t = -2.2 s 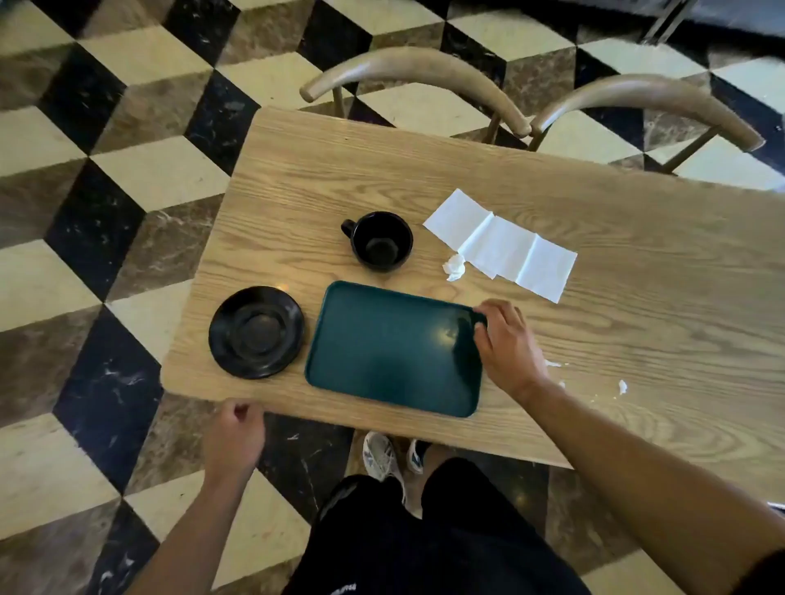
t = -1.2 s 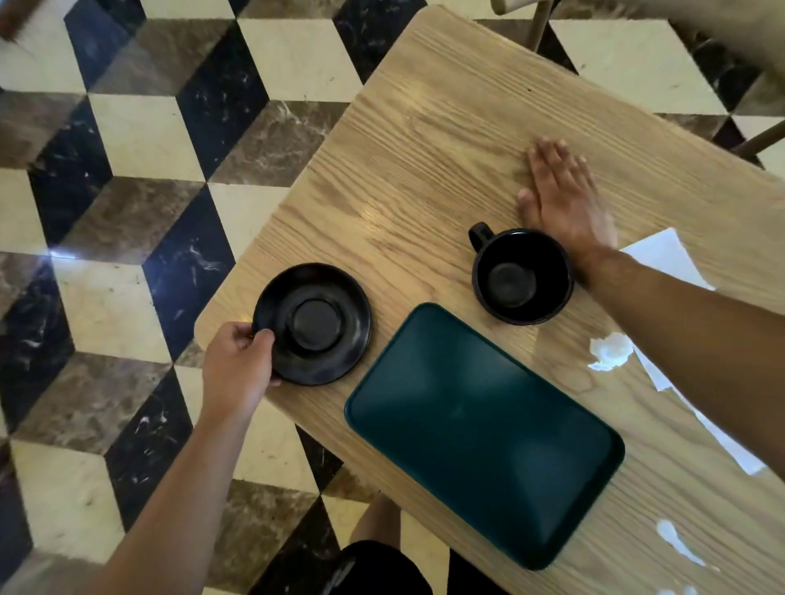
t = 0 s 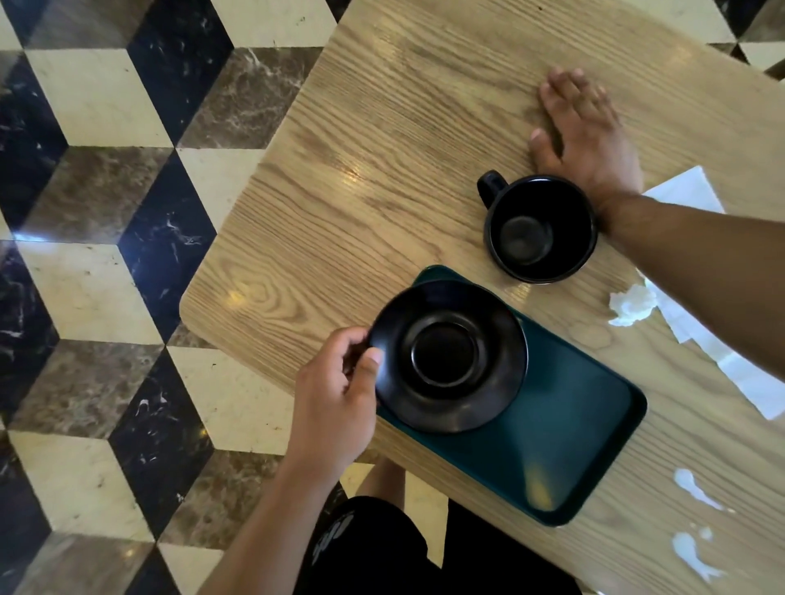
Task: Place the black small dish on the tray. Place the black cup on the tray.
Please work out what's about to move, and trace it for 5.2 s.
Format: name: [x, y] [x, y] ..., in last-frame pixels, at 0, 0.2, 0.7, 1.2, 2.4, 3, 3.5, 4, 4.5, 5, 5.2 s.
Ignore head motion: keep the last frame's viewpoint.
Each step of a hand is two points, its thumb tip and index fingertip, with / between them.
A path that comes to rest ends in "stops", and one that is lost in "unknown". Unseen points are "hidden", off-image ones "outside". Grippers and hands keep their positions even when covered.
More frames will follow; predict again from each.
small black dish: [446, 356] [452, 364] [447, 370] [436, 383] [428, 380] stops
black cup: [541, 228] [541, 228] [541, 228] [541, 228] [541, 228] [541, 228] [541, 228] [541, 229] [555, 248] [573, 382] [566, 391]
left hand: [371, 347]/[375, 335] [383, 349]/[382, 337] [381, 355]/[374, 339] [369, 364]/[366, 342] [397, 236]/[390, 200] [413, 242]/[414, 189] stops
right hand: [539, 127]/[551, 78] [539, 128]/[552, 80] [538, 129]/[552, 83] [539, 129]/[553, 83] [538, 130]/[552, 84] [539, 133]/[543, 98] [586, 216]/[583, 175] [501, 303]/[583, 197] [513, 305]/[602, 221] [515, 433]/[614, 350] [510, 439]/[611, 361]

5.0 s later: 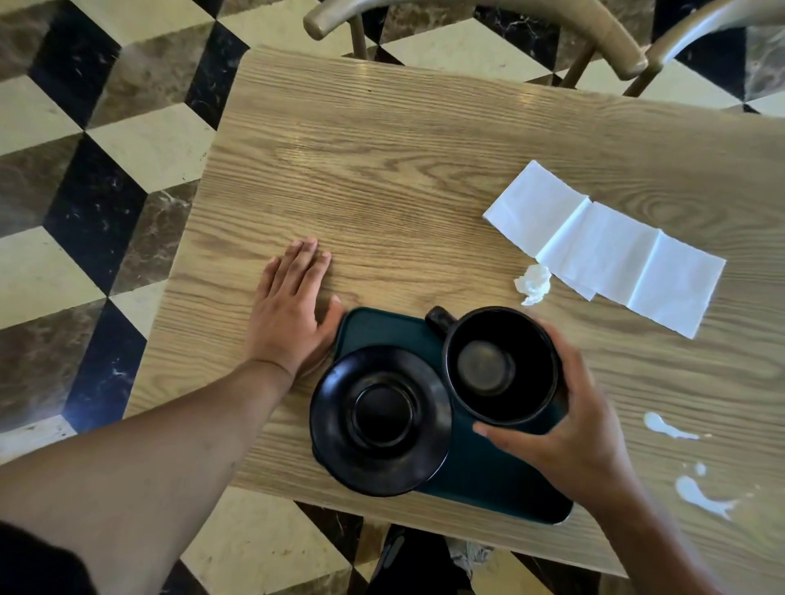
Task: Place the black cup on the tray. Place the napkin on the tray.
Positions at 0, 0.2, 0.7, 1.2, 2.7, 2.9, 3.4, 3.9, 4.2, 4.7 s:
white paper napkin: [561, 228] [561, 228] [561, 228] [561, 228] [520, 213] [535, 250] [534, 554] [506, 499] [515, 485] [495, 460]
right hand: [476, 436]/[523, 324] [474, 444]/[522, 333] [473, 434]/[527, 328] [517, 419]/[544, 322] [550, 225]/[559, 237] [582, 301]/[613, 295] [562, 529]/[591, 514] [533, 463]/[548, 479] [550, 458]/[561, 471] [543, 445]/[544, 435]

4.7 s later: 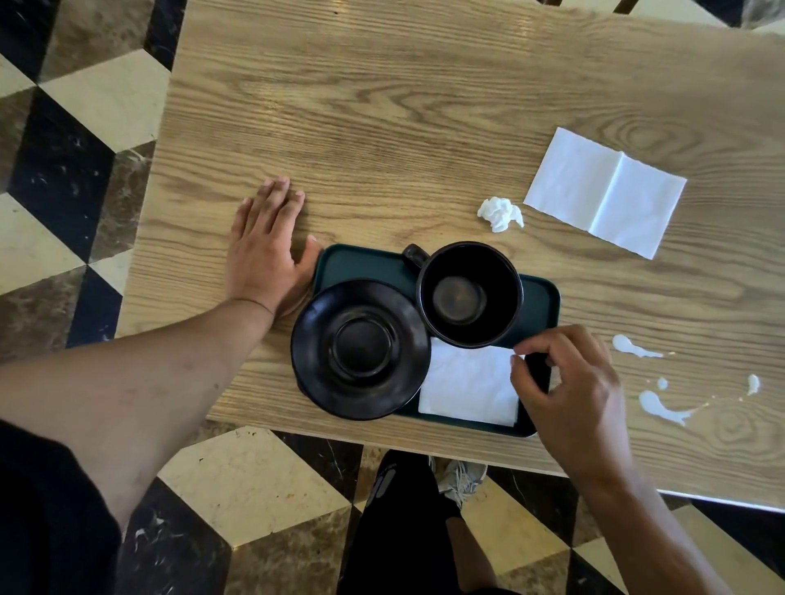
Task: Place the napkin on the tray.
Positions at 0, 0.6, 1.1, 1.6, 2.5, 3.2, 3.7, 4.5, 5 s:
white paper napkin: [606, 193] [606, 193] [606, 193] [606, 193] [628, 181] [604, 398] [485, 394] stops
left hand: [308, 234]/[292, 192] [307, 233]/[292, 192] [305, 233]/[293, 193] [367, 167]/[350, 155] [468, 184]/[481, 143] stops
right hand: [515, 367]/[516, 357] [487, 399]/[489, 374] [532, 357]/[527, 342] [613, 203]/[621, 212] [622, 207]/[621, 210] [604, 402]/[639, 400] [509, 373]/[507, 374] [548, 393]/[549, 363] [565, 308]/[565, 295]

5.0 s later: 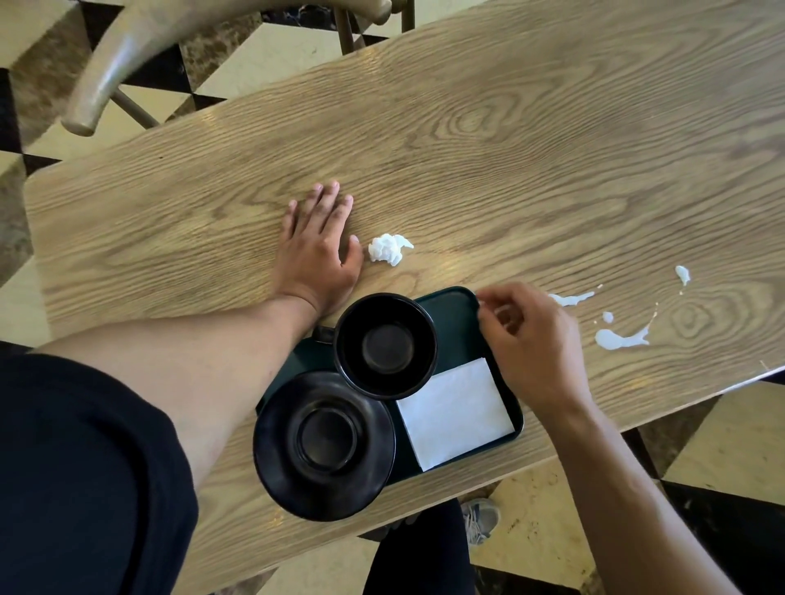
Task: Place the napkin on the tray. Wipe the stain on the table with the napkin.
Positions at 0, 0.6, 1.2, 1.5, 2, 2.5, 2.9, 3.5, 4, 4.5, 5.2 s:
white paper napkin: [455, 413] [455, 413] [455, 413] [455, 413] [455, 413] [452, 413] [447, 411] [532, 359] [762, 252] outside [701, 235]
crumpled white tissue: [389, 249] [401, 247] [454, 333] [453, 342] stops
left hand: [350, 237]/[340, 196] [349, 236]/[339, 194] [348, 238]/[340, 197] [348, 238]/[340, 196] [348, 237]/[339, 196] [349, 237]/[340, 198] [348, 236]/[341, 196] [347, 237]/[340, 195] [398, 194]/[394, 178] [546, 213]/[550, 162] [538, 204]/[546, 161]
right hand: [479, 304]/[471, 294] [395, 258]/[395, 235] [460, 345]/[454, 327] [476, 356]/[465, 327] [488, 374]/[483, 353] [485, 372]/[487, 363] [486, 382]/[493, 384] [570, 331]/[586, 331] outside outside [692, 255]/[674, 244]

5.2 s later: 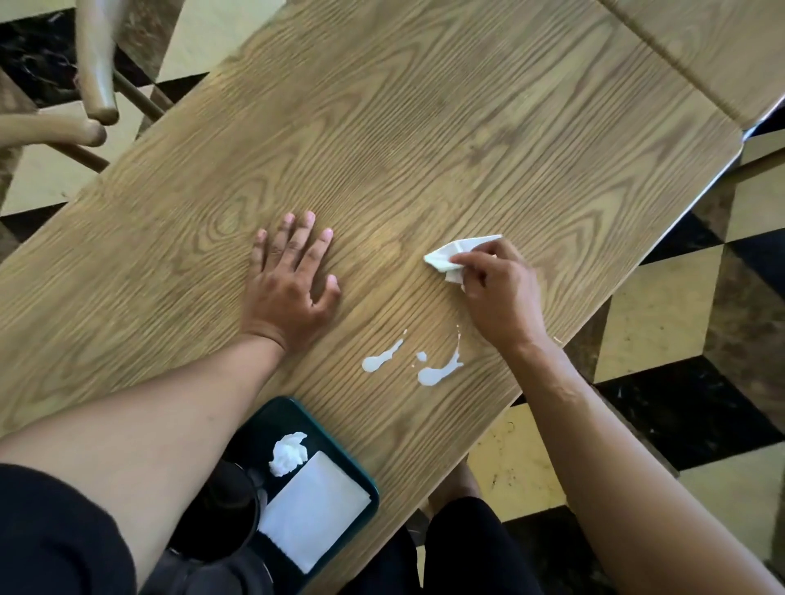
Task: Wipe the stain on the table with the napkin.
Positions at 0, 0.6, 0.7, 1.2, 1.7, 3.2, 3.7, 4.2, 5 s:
white paper napkin: [464, 258] [484, 280] [468, 312] [580, 313] [553, 314] [406, 367] [424, 348] [435, 388] [365, 364]
right hand: [469, 272]/[454, 265] [489, 297]/[473, 290] [477, 322]/[461, 319] [572, 321]/[561, 308] [553, 319]/[551, 304] [417, 374]/[418, 374] [439, 350]/[437, 352] [449, 407]/[443, 407] [391, 367]/[383, 372]

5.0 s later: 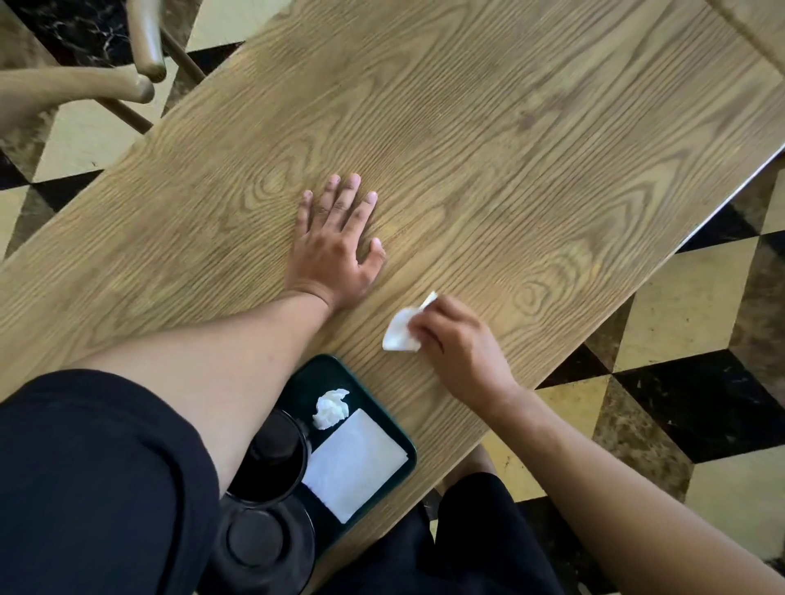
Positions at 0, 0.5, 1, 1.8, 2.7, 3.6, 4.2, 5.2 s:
white paper napkin: [407, 326] [407, 359] [484, 261] [510, 246] [497, 261] [432, 367] [420, 362] [486, 291]
right hand: [431, 332]/[424, 336] [421, 351]/[418, 362] [492, 260]/[496, 257] [513, 228]/[516, 224] [504, 243]/[507, 255] [440, 354]/[446, 354] [432, 353]/[438, 366] [489, 299]/[485, 301]

